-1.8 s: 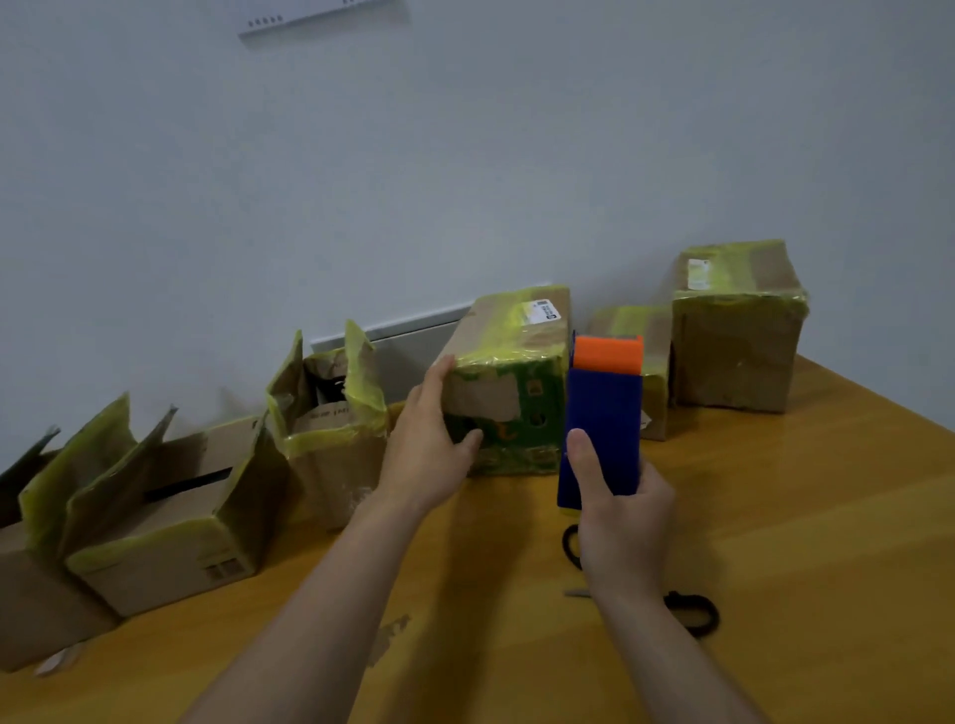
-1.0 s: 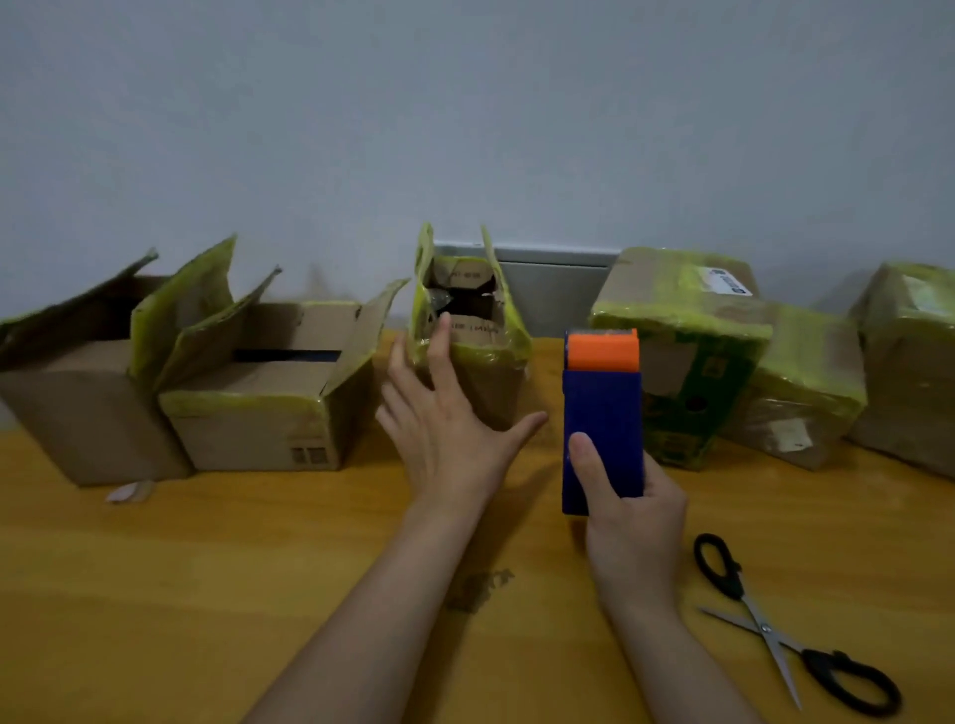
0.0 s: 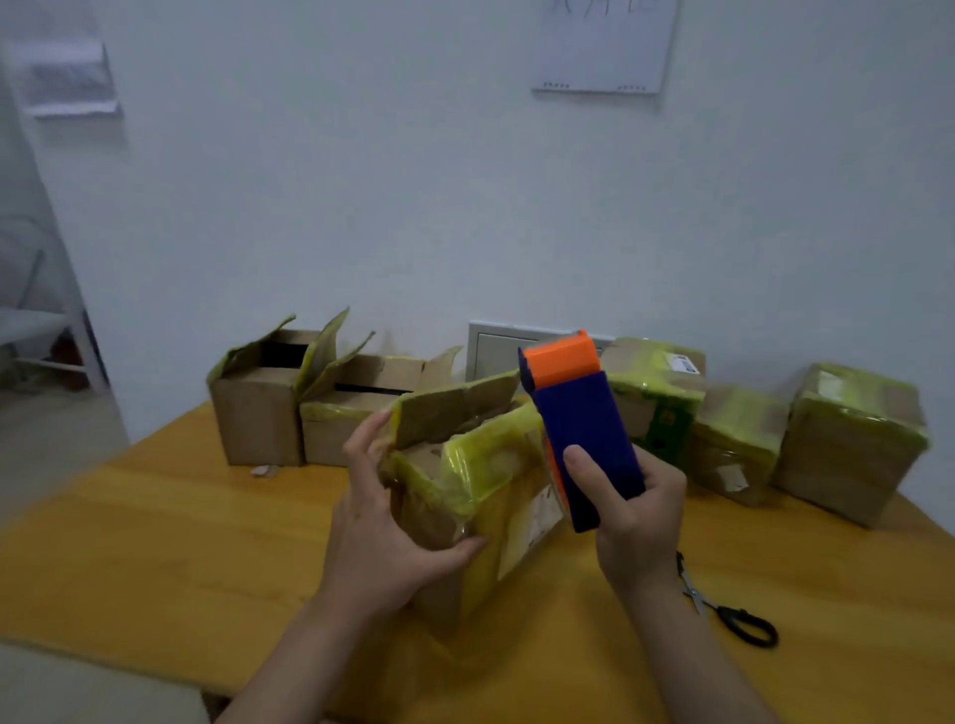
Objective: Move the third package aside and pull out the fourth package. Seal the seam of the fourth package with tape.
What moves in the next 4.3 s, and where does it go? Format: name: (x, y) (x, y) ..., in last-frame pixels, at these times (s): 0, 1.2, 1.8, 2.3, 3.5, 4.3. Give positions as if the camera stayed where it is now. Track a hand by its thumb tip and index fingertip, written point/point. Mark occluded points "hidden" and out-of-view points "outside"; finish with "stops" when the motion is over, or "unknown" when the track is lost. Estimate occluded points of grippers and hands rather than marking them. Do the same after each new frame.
blue and orange tape dispenser: (580, 425) (570, 425) (545, 422) (545, 409) (534, 391) (569, 399)
narrow cardboard box with white side label: (475, 493) (506, 534) (529, 535) stops
left hand: (488, 545)/(402, 414) (437, 469)/(445, 473) (441, 410)/(458, 407) (450, 390)/(472, 418) (452, 405)/(461, 408) (424, 435)/(436, 436)
right hand: (574, 454)/(570, 472) (602, 400)/(589, 441) (553, 377)/(562, 422) (567, 369)/(568, 410) (560, 341)/(543, 384) (584, 346)/(576, 386)

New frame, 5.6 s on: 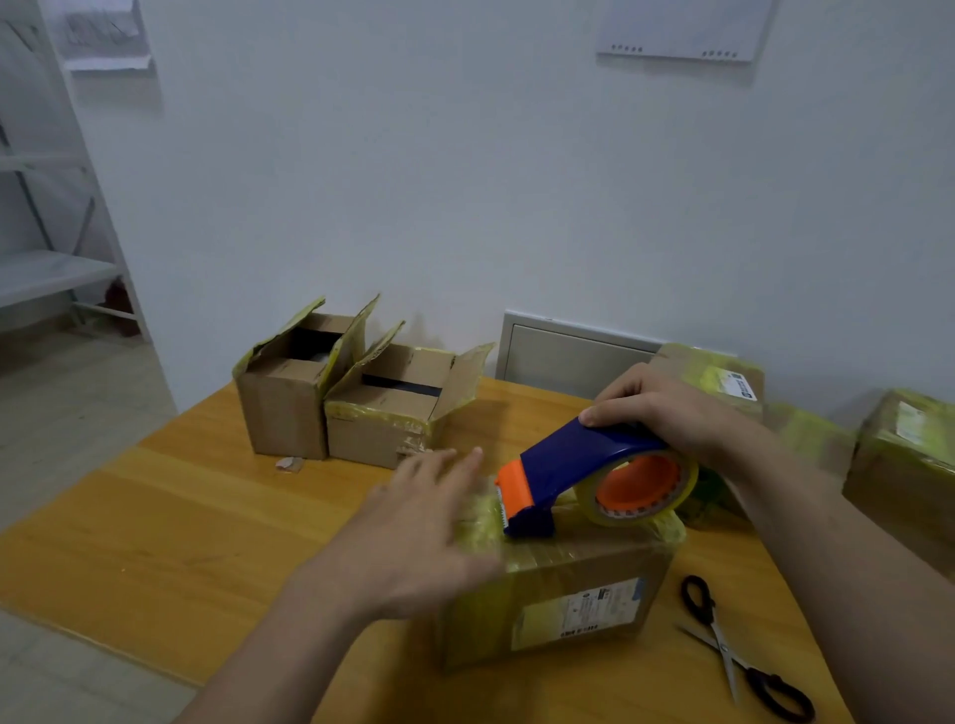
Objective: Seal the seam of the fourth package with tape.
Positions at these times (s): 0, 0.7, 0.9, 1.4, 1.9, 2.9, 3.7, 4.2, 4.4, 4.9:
blue and orange tape dispenser: (597, 466) (540, 460) (544, 466) (590, 472) (629, 470) (673, 491) (727, 499) (748, 513) (766, 523) (793, 529)
narrow cardboard box with white side label: (555, 578) (515, 572) (515, 573) (511, 567) (509, 560) (505, 561) (498, 555) (485, 553) stops
left hand: (512, 553)/(488, 441) (475, 589)/(473, 444) (480, 587)/(475, 447) (472, 594)/(466, 452) (454, 591)/(465, 449) (570, 607)/(535, 448) (622, 612)/(575, 454) (650, 618)/(618, 466) (651, 625)/(622, 466) (649, 620)/(625, 471)
right hand: (577, 413)/(589, 445) (537, 402)/(539, 445) (558, 406)/(549, 445) (586, 414)/(590, 452) (620, 407)/(637, 446) (668, 429)/(692, 473) (724, 441)/(750, 478) (754, 459)/(809, 503) (779, 468)/(786, 511) (810, 494)/(803, 519)

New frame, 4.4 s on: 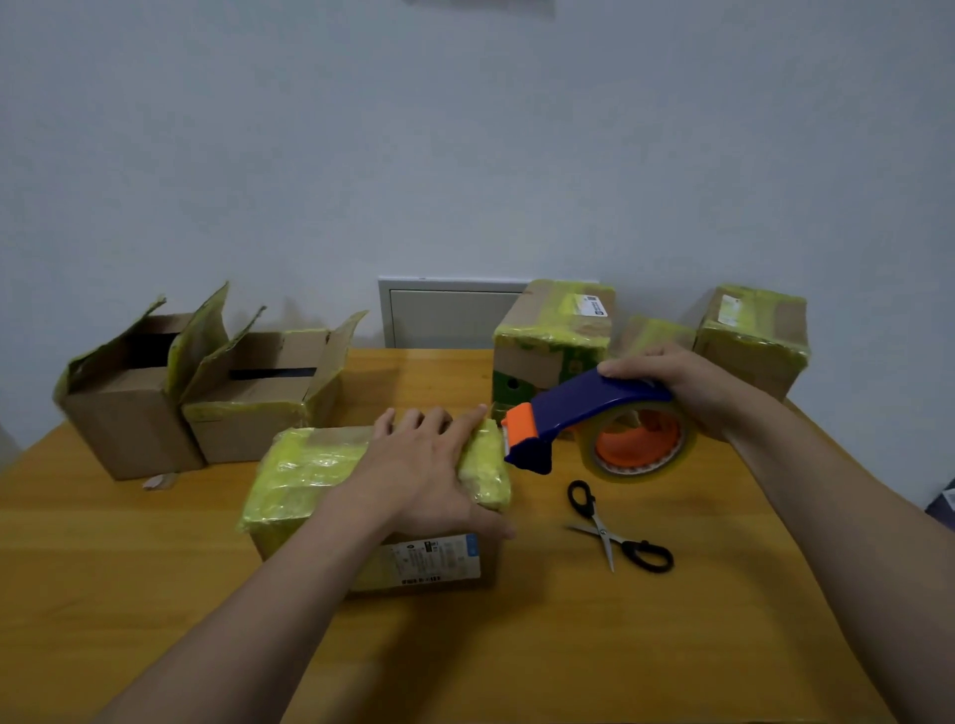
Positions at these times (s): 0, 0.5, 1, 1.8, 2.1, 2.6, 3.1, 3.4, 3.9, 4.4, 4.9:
blue and orange tape dispenser: (597, 415) (613, 413) (587, 415) (575, 398) (570, 379) (471, 339) (444, 356) (438, 356) (427, 354) (403, 354) (407, 350)
narrow cardboard box with white side label: (380, 511) (379, 510) (381, 512) (376, 512) (370, 513) (364, 519) (365, 515) (361, 513) (362, 512) (372, 502) (391, 496)
left hand: (518, 528)/(486, 399) (516, 525)/(489, 402) (518, 529)/(490, 405) (538, 504)/(521, 462) (529, 520)/(532, 420) (481, 513)/(463, 417) (440, 521)/(402, 459) (394, 519)/(374, 434) (326, 471)/(313, 402) (325, 497)/(336, 417) (370, 533)/(363, 448)
right hand: (597, 365)/(614, 401) (613, 379)/(626, 404) (545, 371)/(595, 388) (563, 352)/(602, 397) (579, 330)/(587, 378) (503, 320)/(482, 337) (462, 348)/(452, 387) (451, 353)/(447, 387) (437, 361)/(443, 386) (409, 361)/(425, 371) (419, 350)/(437, 372)

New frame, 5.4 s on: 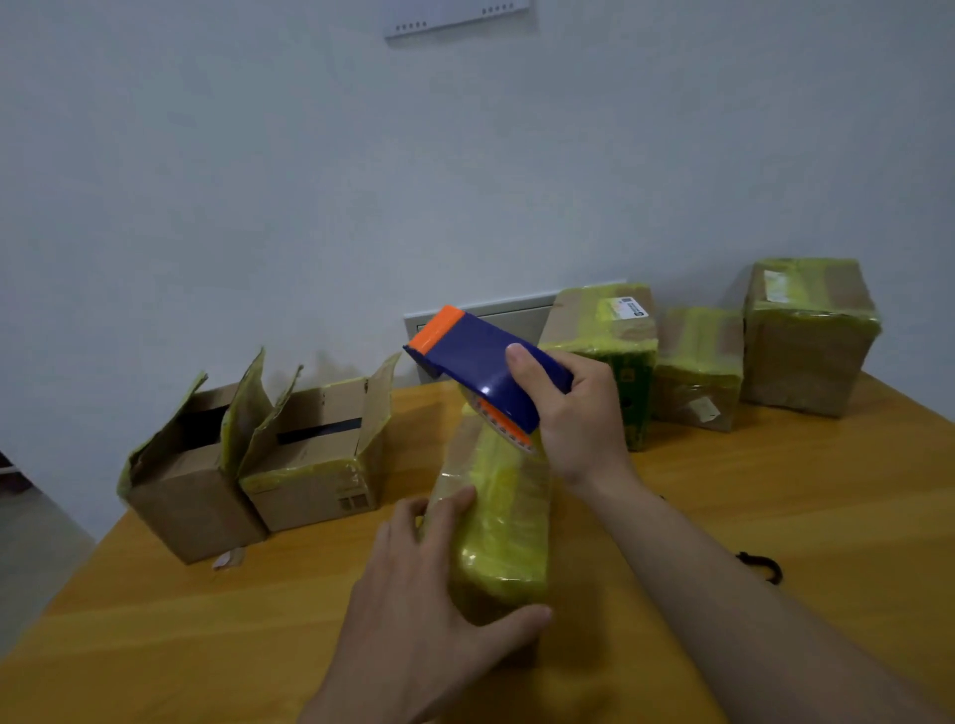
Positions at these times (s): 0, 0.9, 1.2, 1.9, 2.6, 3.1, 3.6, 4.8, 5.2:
blue and orange tape dispenser: (485, 370) (556, 394) (547, 403) (551, 419) (653, 456) (665, 466) (641, 475) (679, 486) (685, 485)
narrow cardboard box with white side label: (495, 522) (524, 547) (524, 547) (524, 547) (524, 547) (524, 547) (524, 547) (512, 529) (513, 531)
left hand: (555, 620)/(476, 471) (426, 387)/(467, 420) (425, 390)/(481, 403) (443, 441)/(479, 443) (462, 503)/(465, 517) (479, 505)/(480, 517) (477, 523)/(449, 506) (531, 448)/(501, 411) (552, 451)/(508, 421)
right hand: (512, 344)/(506, 390) (584, 347)/(586, 392) (595, 352)/(569, 386) (589, 359)/(583, 402) (649, 392)/(659, 436) (646, 401)/(654, 440) (621, 427)/(627, 449) (667, 425)/(672, 464) (684, 426)/(718, 480)

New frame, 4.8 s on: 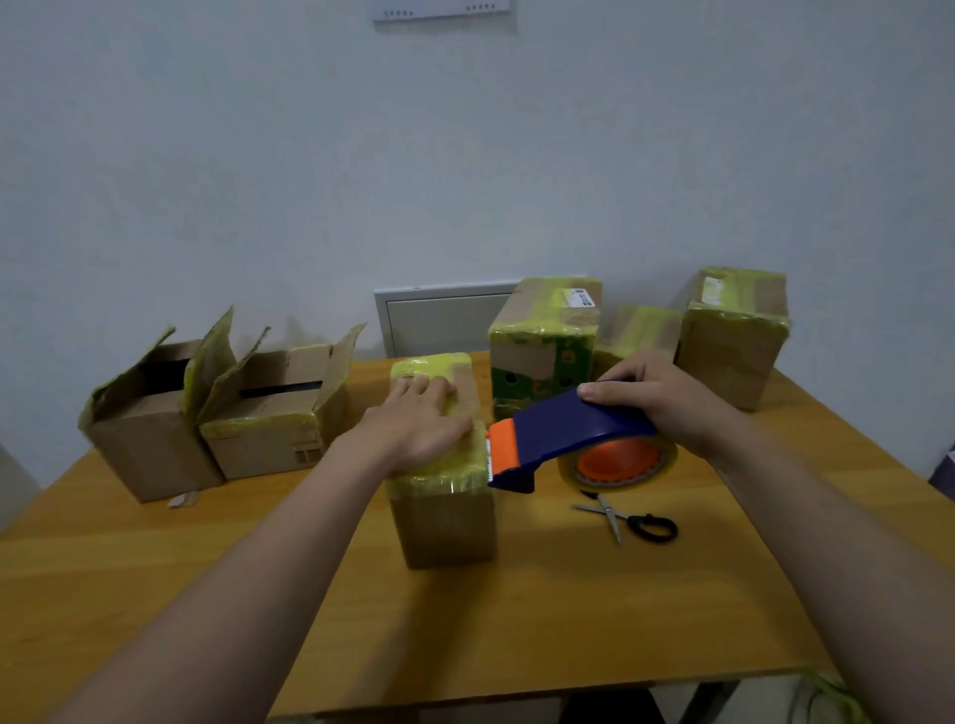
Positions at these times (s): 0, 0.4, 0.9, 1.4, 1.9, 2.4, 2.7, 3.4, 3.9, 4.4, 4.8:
blue and orange tape dispenser: (582, 436) (585, 434) (594, 440) (543, 468) (528, 366) (430, 327) (433, 338) stops
narrow cardboard box with white side label: (443, 470) (444, 471) (444, 470) (443, 468) (402, 462) (413, 471) (411, 467) (412, 457) (418, 457) (405, 452) (402, 450)
left hand: (472, 409)/(451, 378) (490, 412)/(457, 387) (494, 414)/(460, 387) (498, 416)/(459, 387) (432, 450)/(387, 393) (404, 501)/(422, 406) (444, 453)/(413, 404) (434, 425)/(407, 367) (372, 404)/(358, 372) (349, 420)/(350, 388) (382, 454)/(357, 390)
right hand: (576, 384)/(580, 420) (590, 386)/(611, 431) (578, 391)/(608, 433) (513, 431)/(547, 448) (548, 308)/(547, 355) (458, 290)/(442, 325) (458, 316)/(448, 330) (465, 316)/(445, 344) (463, 314)/(444, 341) (465, 316)/(446, 333) (465, 317)/(446, 332)

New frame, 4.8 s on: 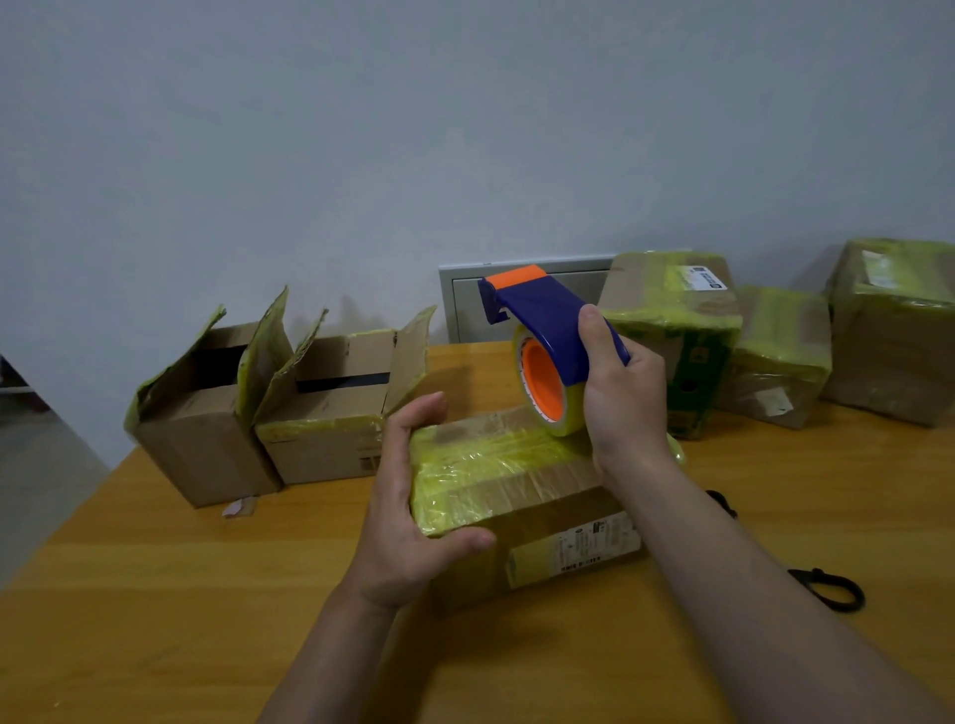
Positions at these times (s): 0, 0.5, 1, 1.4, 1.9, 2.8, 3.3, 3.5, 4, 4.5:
blue and orange tape dispenser: (549, 337) (549, 340) (557, 340) (567, 341) (631, 357) (629, 393) (617, 397) (605, 421) (663, 481) (650, 450)
narrow cardboard box with white side label: (530, 505) (531, 509) (542, 519) (552, 514) (575, 516) (521, 519) stops
left hand: (500, 507)/(446, 401) (448, 481)/(436, 418) (466, 487)/(465, 427) (548, 550)/(547, 466) (489, 470)/(520, 423) (500, 396)/(496, 366) (476, 398)/(492, 390) (460, 435)/(455, 387) (457, 492)/(417, 465) (440, 483)/(386, 474)
right hand: (593, 310)/(563, 329) (596, 314)/(561, 331) (610, 316)/(575, 330) (621, 317)/(579, 334) (677, 310)/(631, 353) (681, 325)/(639, 380) (676, 344)/(675, 414) (661, 364)/(633, 420) (691, 385)/(659, 451) (678, 362)/(654, 419)

